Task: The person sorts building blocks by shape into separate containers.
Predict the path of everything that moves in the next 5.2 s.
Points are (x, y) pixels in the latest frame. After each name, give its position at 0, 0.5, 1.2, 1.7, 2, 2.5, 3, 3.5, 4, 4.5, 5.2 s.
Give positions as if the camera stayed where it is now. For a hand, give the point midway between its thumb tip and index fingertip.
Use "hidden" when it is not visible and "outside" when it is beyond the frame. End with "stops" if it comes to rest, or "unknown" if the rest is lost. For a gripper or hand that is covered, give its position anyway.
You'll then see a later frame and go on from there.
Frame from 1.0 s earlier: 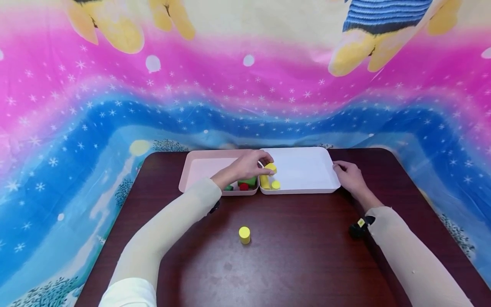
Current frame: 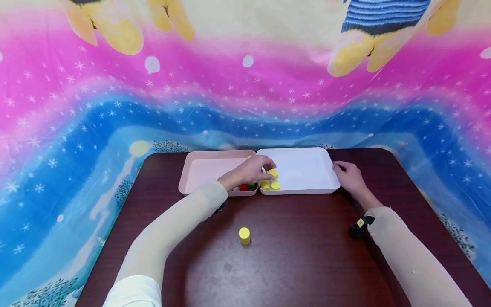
left hand: (278, 174) (278, 175) (271, 165) (263, 168) (260, 173) (257, 185) (258, 195) (260, 203) (257, 216) (253, 231) (249, 237)

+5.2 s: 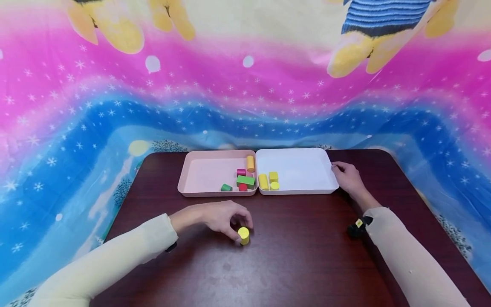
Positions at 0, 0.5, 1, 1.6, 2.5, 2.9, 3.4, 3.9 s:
tall yellow cylinder block: (244, 235) (245, 233) (250, 214) (254, 189) (260, 167) (262, 165) (262, 161) (265, 162)
left hand: (248, 237) (248, 235) (253, 211) (257, 183) (263, 161) (264, 158) (266, 156) (269, 158)

